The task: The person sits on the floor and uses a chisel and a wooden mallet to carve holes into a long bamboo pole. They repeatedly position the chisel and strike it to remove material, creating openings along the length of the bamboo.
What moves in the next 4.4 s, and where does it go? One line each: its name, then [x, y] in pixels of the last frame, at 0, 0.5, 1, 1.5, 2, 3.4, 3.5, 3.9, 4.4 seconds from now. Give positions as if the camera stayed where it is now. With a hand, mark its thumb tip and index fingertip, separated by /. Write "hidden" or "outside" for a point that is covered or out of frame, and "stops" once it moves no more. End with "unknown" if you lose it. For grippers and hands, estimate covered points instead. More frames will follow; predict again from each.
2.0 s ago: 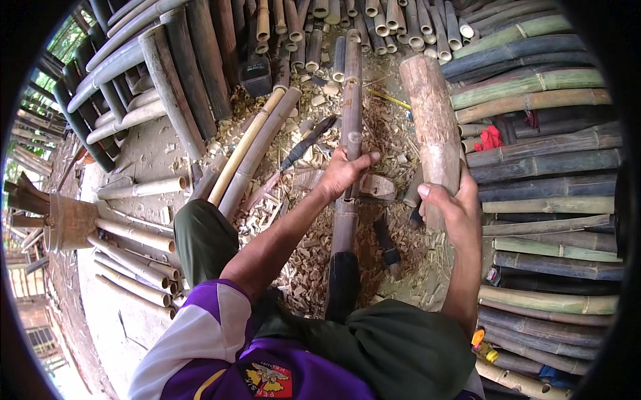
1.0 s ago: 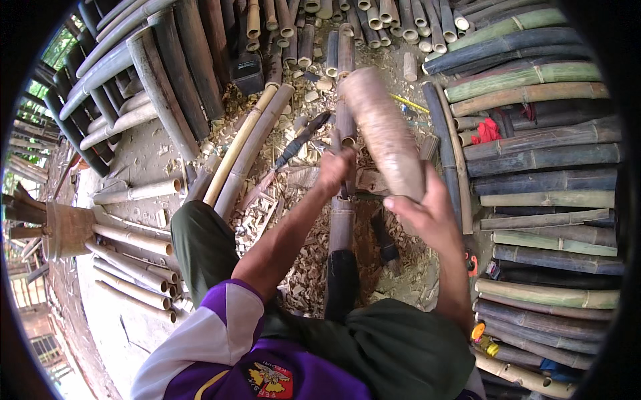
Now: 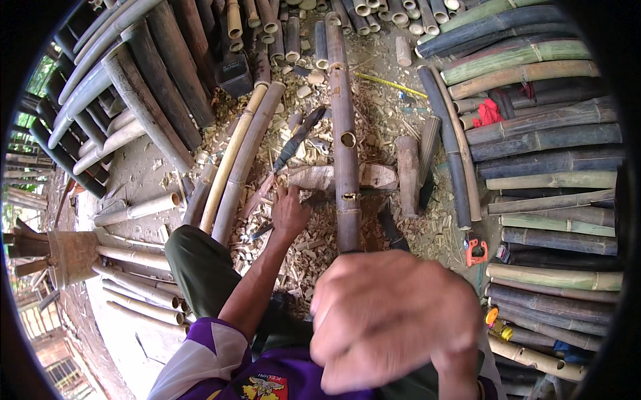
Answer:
wooden-handled chisel: [262, 231] [262, 231] [262, 231] [262, 231] [262, 231] [262, 231] [262, 231] [262, 231] [294, 212]
long bamboo pole with carved holes: [345, 140] [342, 139] [351, 137] [348, 129] [352, 135] [348, 143] [346, 142] [351, 151] [344, 128]
left hand: [304, 205]/[294, 189] [323, 184]/[319, 159] [326, 182]/[324, 162] [327, 181]/[323, 163] [330, 185]/[322, 165] [325, 188]/[323, 163] [325, 188]/[322, 162] [295, 158]/[292, 151] [284, 219]/[282, 208]
right hand: outside/[331, 365] [341, 220]/[361, 215] [347, 211]/[371, 207] [344, 225]/[371, 219] [343, 117]/[366, 114] [344, 221]/[369, 217] [341, 220]/[367, 215] [342, 220]/[363, 218] [331, 219]/[352, 209]

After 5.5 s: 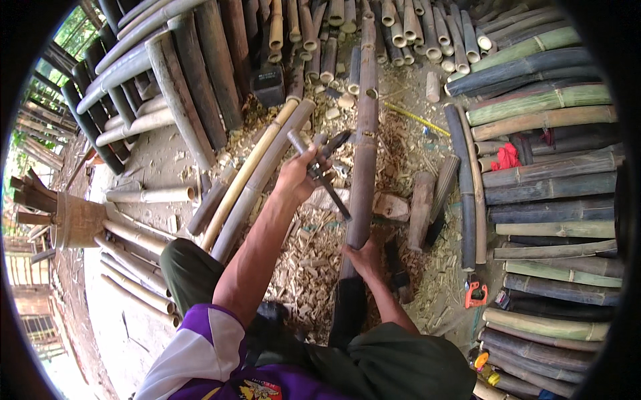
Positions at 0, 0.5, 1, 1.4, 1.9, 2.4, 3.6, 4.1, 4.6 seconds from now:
wooden mallet: [421, 210] [425, 202] [418, 238] [409, 244] [472, 169] [501, 34] [485, 149] [501, 129] [506, 55]
wooden-handled chisel: [317, 172] [382, 165] [371, 174] [369, 172] [378, 181] [368, 171] [384, 182] [378, 173] [376, 166]
left hand: [311, 147]/[318, 150] [401, 172]/[401, 168] [402, 175]/[394, 185] [396, 175]/[392, 184] [395, 188]/[394, 191] [394, 163]/[385, 175] [405, 187]/[396, 197] [400, 172]/[395, 184] [400, 159]/[397, 167]
right hand: [343, 247]/[359, 236] [411, 226]/[434, 216] [409, 261]/[409, 257] [399, 268]/[400, 262] [451, 232]/[475, 191] outside [467, 211]/[481, 172] [482, 184]/[492, 151] [468, 48]/[478, 40]

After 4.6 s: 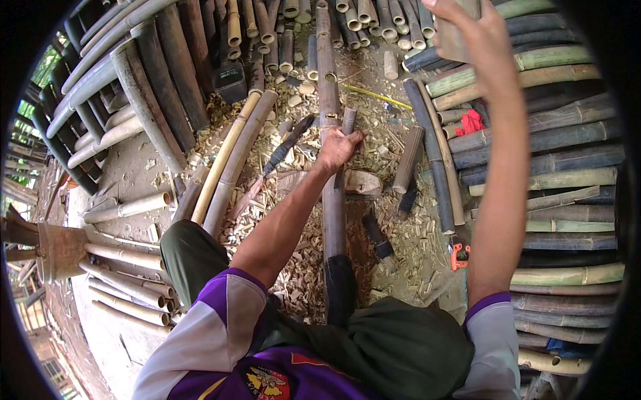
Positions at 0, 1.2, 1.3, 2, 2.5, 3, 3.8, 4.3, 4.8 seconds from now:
wooden mallet: [456, 25] [374, 102] [393, 83] [422, 246] [428, 238] [494, 230] [417, 224] [421, 244] [421, 245]
wooden-handled chisel: [345, 142] [358, 146] [372, 152] [359, 250] [360, 241] [369, 222] [342, 148] [363, 247] [365, 246]
left hand: [367, 135]/[365, 142] [381, 145]/[376, 155] [384, 156]/[382, 160] [353, 267]/[369, 253] [361, 252]/[366, 243] [373, 231]/[371, 223] [365, 171]/[363, 170] [358, 264]/[371, 249] [361, 260]/[374, 245]
right hand: [419, 23]/[428, 15] [400, 110]/[417, 85] [405, 121]/[417, 98] [400, 287]/[408, 275] [407, 286]/[416, 273] [426, 287]/[440, 269] [389, 274]/[417, 252] [392, 285]/[413, 266] [394, 285]/[412, 267]

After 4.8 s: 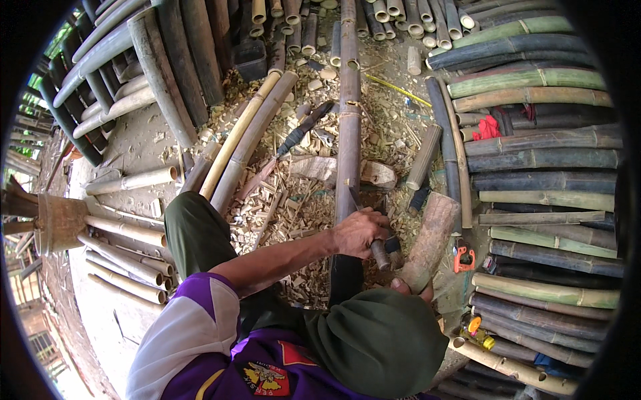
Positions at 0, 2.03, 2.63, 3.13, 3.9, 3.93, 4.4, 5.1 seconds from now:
wooden mallet: [429, 243] [460, 231] [461, 233] [472, 221] [542, 68] [498, 61] [525, 73] [460, 194]
wooden-handled chisel: [373, 238] [388, 210] [385, 143] [382, 140] [385, 133] [386, 132] [387, 138] [361, 123]
left hand: [367, 251]/[381, 238] [388, 223]/[390, 214] [404, 150]/[392, 158] [400, 148]/[390, 154] [397, 140]/[389, 144] [398, 141]/[390, 146] [400, 146]/[393, 151] [389, 124]/[377, 134]
right hand: [400, 280]/[417, 263] [415, 271]/[413, 273] [432, 264]/[439, 252] [449, 255]/[456, 241] [498, 72]/[500, 66] [468, 92]/[473, 82] [489, 92]/[491, 89] [455, 219]/[455, 218]

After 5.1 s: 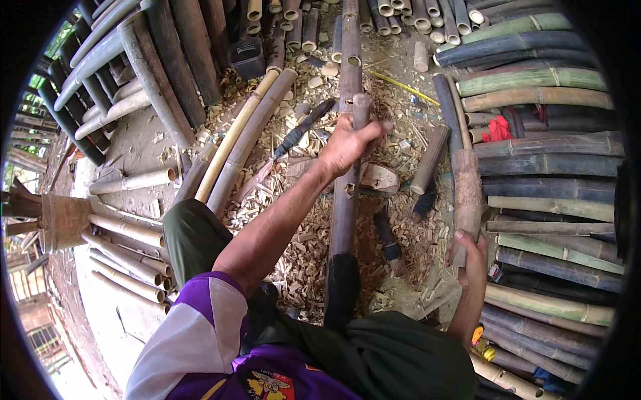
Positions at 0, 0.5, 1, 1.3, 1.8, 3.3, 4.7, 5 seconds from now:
wooden mallet: [467, 202] [452, 190] [377, 95] [385, 83] [444, 130] [424, 221] [407, 224] [407, 224]
wooden-handled chisel: [359, 125] [352, 134] [368, 154] [369, 148] [347, 140] [331, 118] [268, 218] [268, 218]
long bamboo pole with carved holes: [347, 175] [347, 175] [347, 175] [347, 175] [347, 175] [347, 175] [355, 138] [375, 136]
left hand: [389, 126]/[375, 136] [382, 139]/[372, 148] [389, 152]/[384, 158] [394, 161]/[390, 164] [376, 141]/[371, 150] [350, 129]/[348, 140] [356, 251]/[354, 246] [360, 247]/[350, 241]
right hand: [460, 230]/[460, 228] [449, 225]/[452, 214] [408, 146]/[420, 113] [409, 148]/[435, 117] [442, 189]/[450, 166] [405, 254]/[426, 247] [358, 346]/[374, 333] [354, 345]/[371, 332]

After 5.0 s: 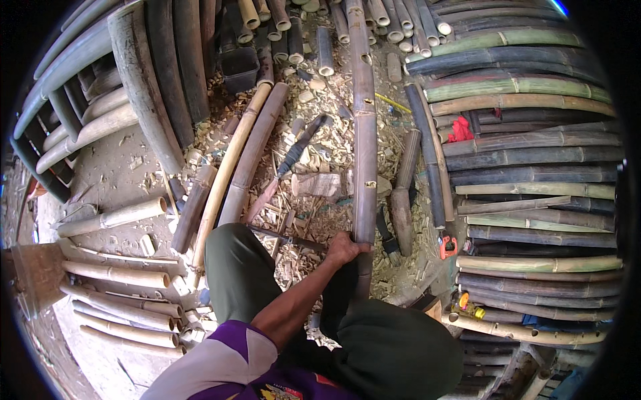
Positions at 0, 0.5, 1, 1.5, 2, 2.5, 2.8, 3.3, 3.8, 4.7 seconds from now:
long bamboo pole with carved holes: [365, 145] [348, 123] [350, 137] [349, 142] [349, 143] [347, 136] [354, 135] [351, 131] [349, 139] [351, 155]
knife with black wrapped handle: [301, 145] [301, 145] [301, 145] [301, 145] [301, 145] [298, 137] [281, 139] [247, 77] [308, 110] [330, 176]
left hand: [366, 246]/[352, 242] [359, 246]/[347, 239] [339, 196]/[328, 181] [312, 189]/[309, 167] [314, 192]/[309, 169] [297, 155]/[279, 146] [276, 124]/[278, 127] [243, 65]/[251, 68] [303, 132]/[297, 142] [323, 178]/[298, 177]
right hand: [377, 331]/[386, 316] [355, 293]/[368, 278] [340, 242]/[361, 225] [344, 227]/[362, 217] [345, 228]/[363, 220] [339, 232]/[355, 220] [339, 233]/[356, 217] [338, 235]/[352, 221] [343, 233]/[350, 218] [406, 239]/[406, 232]

